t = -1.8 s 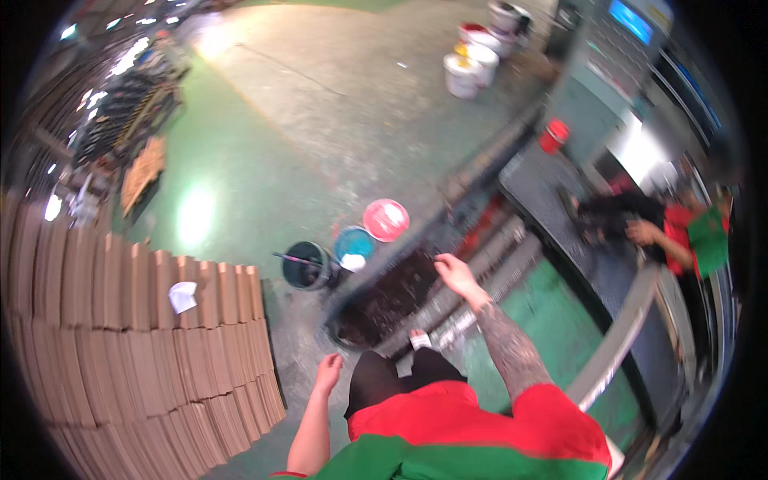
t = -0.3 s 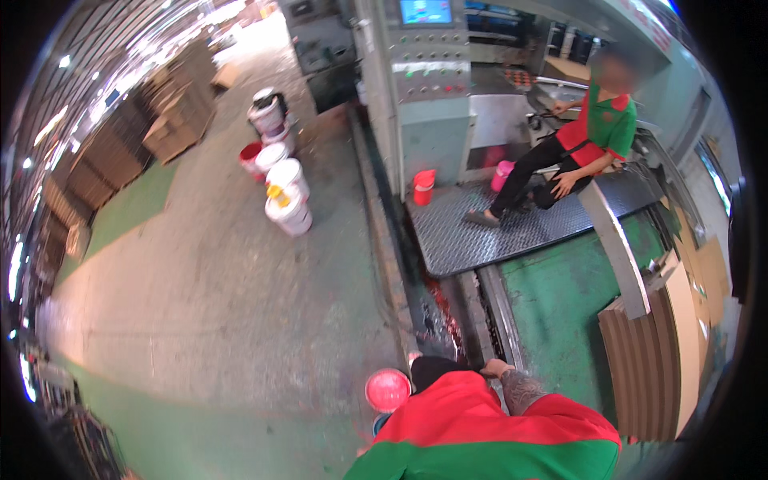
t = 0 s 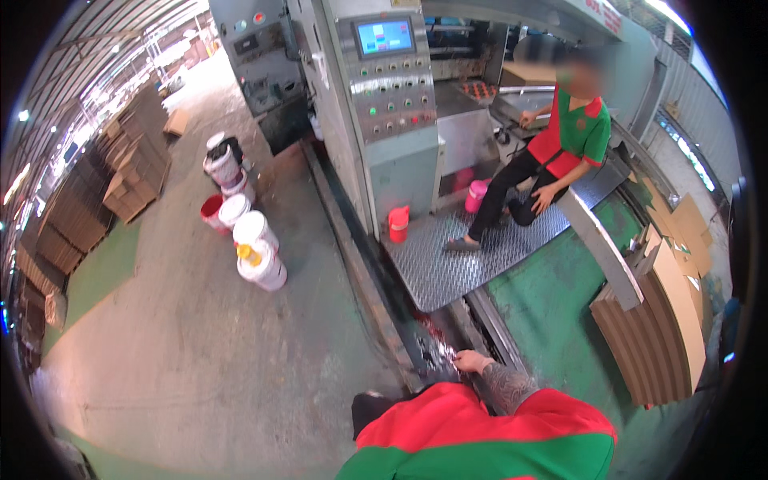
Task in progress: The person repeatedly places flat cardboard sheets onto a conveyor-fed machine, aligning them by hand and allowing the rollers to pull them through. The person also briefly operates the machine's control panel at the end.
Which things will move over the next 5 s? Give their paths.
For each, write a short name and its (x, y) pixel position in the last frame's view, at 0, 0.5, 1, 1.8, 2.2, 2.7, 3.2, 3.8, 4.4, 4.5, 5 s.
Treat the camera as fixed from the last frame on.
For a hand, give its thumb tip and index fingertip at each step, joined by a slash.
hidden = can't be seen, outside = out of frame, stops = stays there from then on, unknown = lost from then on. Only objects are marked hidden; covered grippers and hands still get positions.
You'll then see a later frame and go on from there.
left hand: (339, 434)/(342, 440) (244, 319)/(244, 320) (281, 236)/(279, 232) (341, 50)/(330, 38) (342, 54)/(330, 38) (339, 54)/(328, 41) (336, 54)/(323, 47) (317, 69)/(307, 67) (323, 56)/(306, 54) (326, 56)/(309, 53) (324, 63)/(312, 57)
right hand: (452, 364)/(456, 361) (407, 333)/(410, 335) (418, 230)/(425, 228) (422, 68)/(427, 69) (419, 70)/(425, 71) (423, 69)/(426, 71) (417, 69)/(422, 71) (405, 71)/(420, 70) (407, 71)/(420, 70) (413, 72)/(420, 72) (414, 69)/(421, 70)

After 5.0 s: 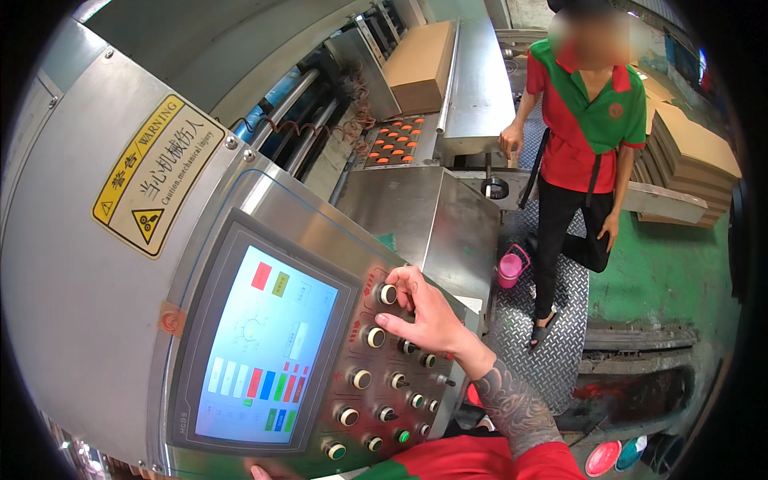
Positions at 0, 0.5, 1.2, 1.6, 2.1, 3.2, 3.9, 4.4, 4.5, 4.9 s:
right hand: (386, 308)/(392, 285) (391, 301)/(394, 289) (380, 341)/(384, 288) (376, 338)/(382, 285) unknown

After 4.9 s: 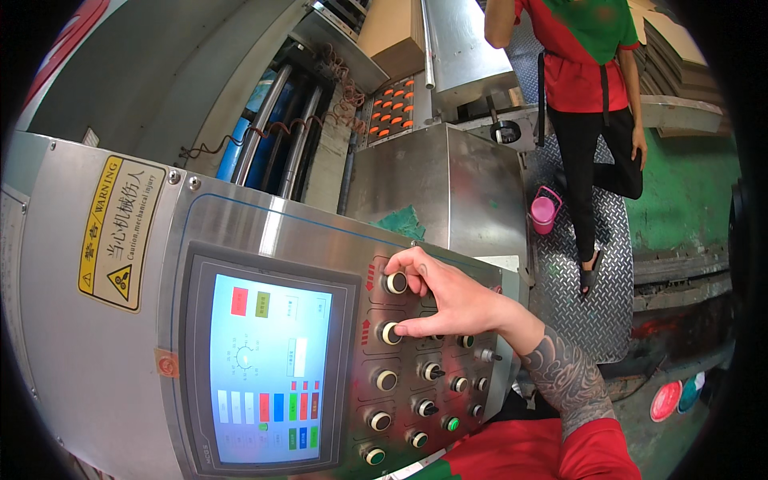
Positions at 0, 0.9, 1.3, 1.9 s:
left hand: (293, 474)/outside (307, 474)/outside (313, 471)/(276, 475) (300, 475)/(247, 473)
right hand: (400, 334)/(391, 274) (401, 332)/(395, 271) (401, 318)/(397, 269) (391, 285)/(398, 257)

